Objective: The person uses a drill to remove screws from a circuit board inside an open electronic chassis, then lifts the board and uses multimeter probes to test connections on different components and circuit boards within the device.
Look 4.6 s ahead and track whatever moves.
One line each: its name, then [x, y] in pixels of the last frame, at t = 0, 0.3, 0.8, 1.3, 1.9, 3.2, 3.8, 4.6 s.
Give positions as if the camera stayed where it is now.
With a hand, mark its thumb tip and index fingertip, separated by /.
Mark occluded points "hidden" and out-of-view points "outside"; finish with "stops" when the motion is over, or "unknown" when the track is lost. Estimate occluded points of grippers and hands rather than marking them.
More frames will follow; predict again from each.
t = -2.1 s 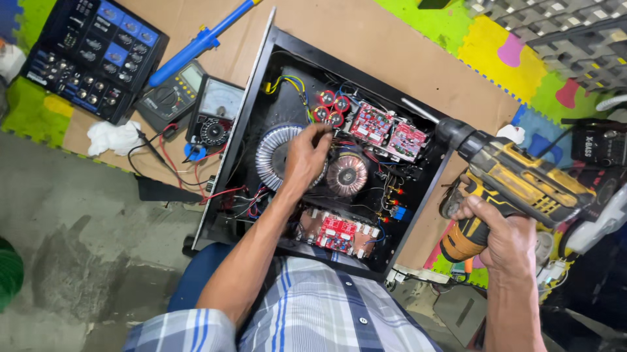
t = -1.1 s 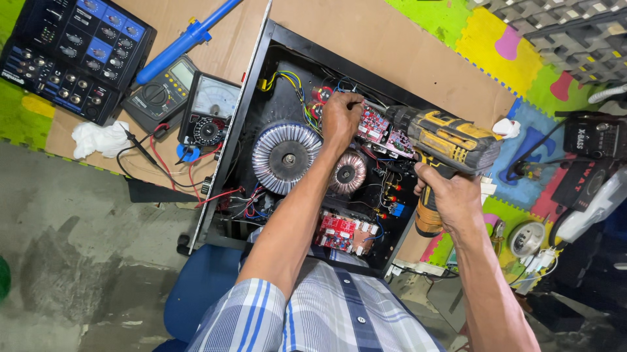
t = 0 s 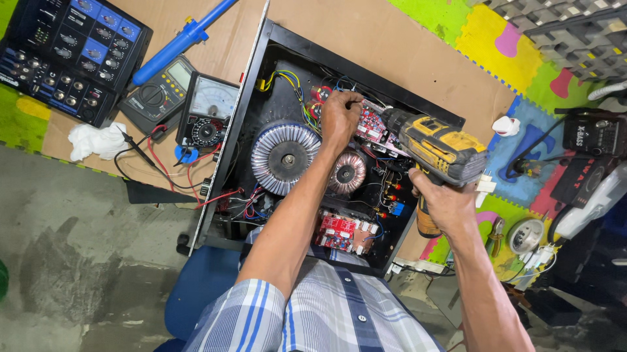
yellow and black cordless drill: [438, 152] [447, 113] [450, 111] [456, 116] [478, 179] [456, 186] [454, 184] [463, 187]
left hand: [359, 105]/[362, 98] [358, 102]/[363, 97] [357, 102]/[364, 97] [360, 104]/[368, 95] [364, 103]/[363, 103] [354, 104]/[353, 105] [374, 153]/[376, 144] [377, 149]/[377, 144]
right hand: [411, 167]/[418, 183] [429, 145]/[422, 140] [433, 145]/[431, 149] [436, 147]/[430, 140] [453, 199]/[452, 196] [428, 209]/[436, 217] [432, 209]/[436, 220] [440, 201]/[448, 228]

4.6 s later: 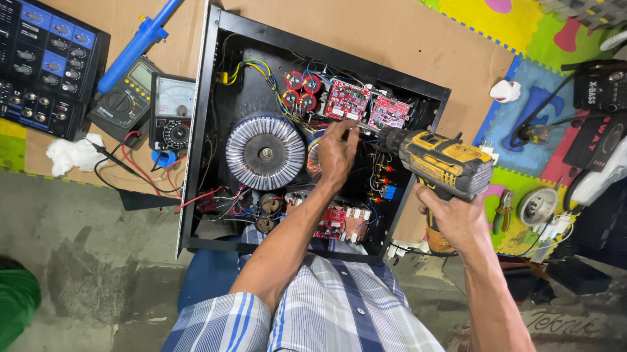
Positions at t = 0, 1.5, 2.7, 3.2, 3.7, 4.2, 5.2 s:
yellow and black cordless drill: [443, 165] [432, 152] [485, 58] [461, 62] stops
left hand: [357, 132]/[357, 126] [362, 127]/[358, 124] [361, 118]/[355, 121] [357, 121]/[352, 125] [360, 121]/[354, 129] [343, 127]/[344, 129] [365, 126]/[359, 106]
right hand: [420, 183]/[429, 211] [411, 168]/[418, 172] [477, 89]/[507, 68] [457, 85]/[481, 71] [374, 119]/[370, 117] [361, 128]/[361, 122] [473, 147]/[473, 147]

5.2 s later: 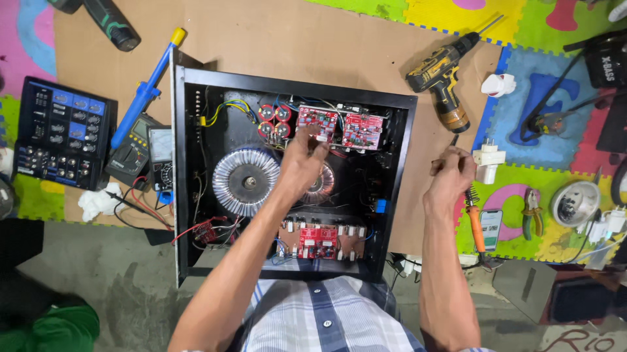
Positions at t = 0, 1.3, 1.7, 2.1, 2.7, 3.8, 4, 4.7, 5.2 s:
red circuit board: [317, 123] [317, 123] [321, 127] [322, 137] [313, 143] stops
left hand: [327, 148]/[321, 131] [308, 150]/[303, 99] [304, 150]/[314, 105] [298, 148]/[312, 119] [307, 160]/[295, 123] [298, 144]/[296, 123] [297, 144]/[295, 124] [295, 147]/[299, 127] [299, 149]/[304, 133]
right hand: [449, 153]/[449, 153] [412, 152]/[424, 135] [406, 151]/[410, 142] [329, 154]/[342, 133] [327, 163]/[332, 147] [335, 158]/[339, 142] [333, 163]/[337, 145] [327, 170]/[335, 149] [323, 161]/[330, 145]

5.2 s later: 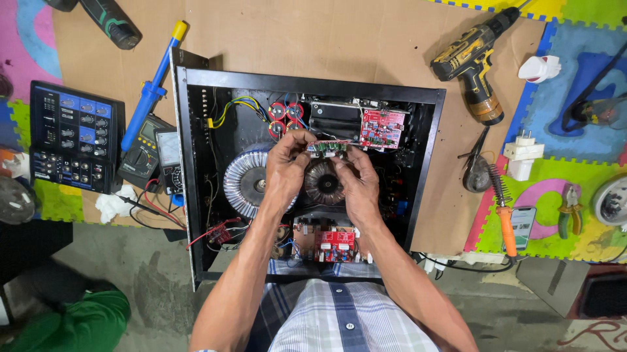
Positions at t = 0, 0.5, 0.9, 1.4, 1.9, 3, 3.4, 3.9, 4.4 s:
red circuit board: [328, 148] [332, 139] [330, 144] [322, 156] [323, 151] stops
left hand: [311, 153]/[316, 137] [316, 145]/[323, 127] [313, 149]/[323, 130] [293, 166]/[309, 151] [292, 170]/[307, 156] [287, 175]/[301, 161] [286, 174]/[302, 162] [289, 157]/[290, 143] [298, 139]/[302, 142]
right hand: [338, 165]/[345, 147] [345, 156]/[351, 140] [340, 160]/[348, 144] [346, 159]/[342, 155] [336, 152]/[338, 145] stops

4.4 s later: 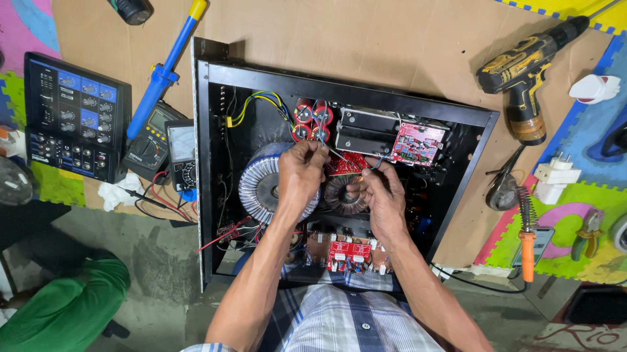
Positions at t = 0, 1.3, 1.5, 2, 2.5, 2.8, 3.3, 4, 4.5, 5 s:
red circuit board: [347, 164] [347, 163] [346, 163] [347, 164] [348, 163] [349, 163] [350, 164] [366, 156] [364, 148] [366, 139]
left hand: [325, 150]/[328, 153] [335, 173]/[329, 156] [334, 174]/[328, 160] [334, 177]/[327, 161] [336, 176]/[330, 168] [335, 175]/[330, 168] [336, 176]/[331, 169] [346, 154]/[347, 155] [343, 135]/[346, 137] [333, 131]/[334, 124]
right hand: [364, 171]/[366, 160] [365, 172]/[366, 159] [366, 173]/[365, 160] [366, 174]/[365, 161] [367, 172]/[366, 158] [368, 172]/[366, 159] [370, 172]/[368, 160] [377, 178]/[386, 162] [373, 172]/[395, 140] [370, 165]/[385, 126]

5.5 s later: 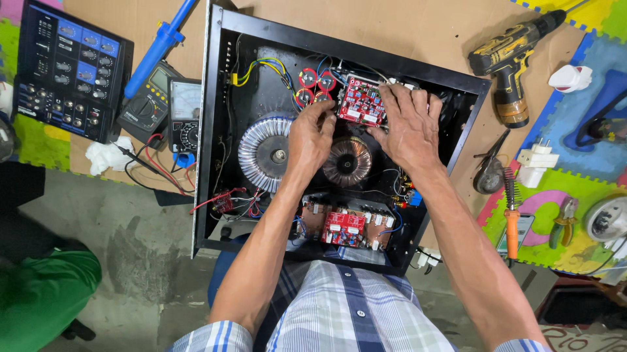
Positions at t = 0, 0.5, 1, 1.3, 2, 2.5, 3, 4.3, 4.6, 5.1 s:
red circuit board: [362, 103] [363, 102] [363, 104] [364, 103] [367, 102] [358, 124] [357, 131] [355, 132] [359, 130] [362, 130]
left hand: [333, 118]/[334, 103] [340, 123]/[340, 113] [344, 117]/[346, 129] [348, 112]/[343, 116] [345, 101]/[351, 112] [331, 126]/[334, 116] [339, 128]/[337, 122] [339, 124]/[338, 120] [342, 129]/[342, 119] [343, 129]/[345, 123]
right hand: [372, 133]/[382, 89] [371, 131]/[381, 88] [368, 134]/[381, 89] [370, 133]/[384, 90] [370, 131]/[385, 88] [365, 143]/[376, 112] [373, 137]/[370, 124] [355, 196]/[350, 182] [367, 211]/[365, 198] [411, 158]/[430, 132]

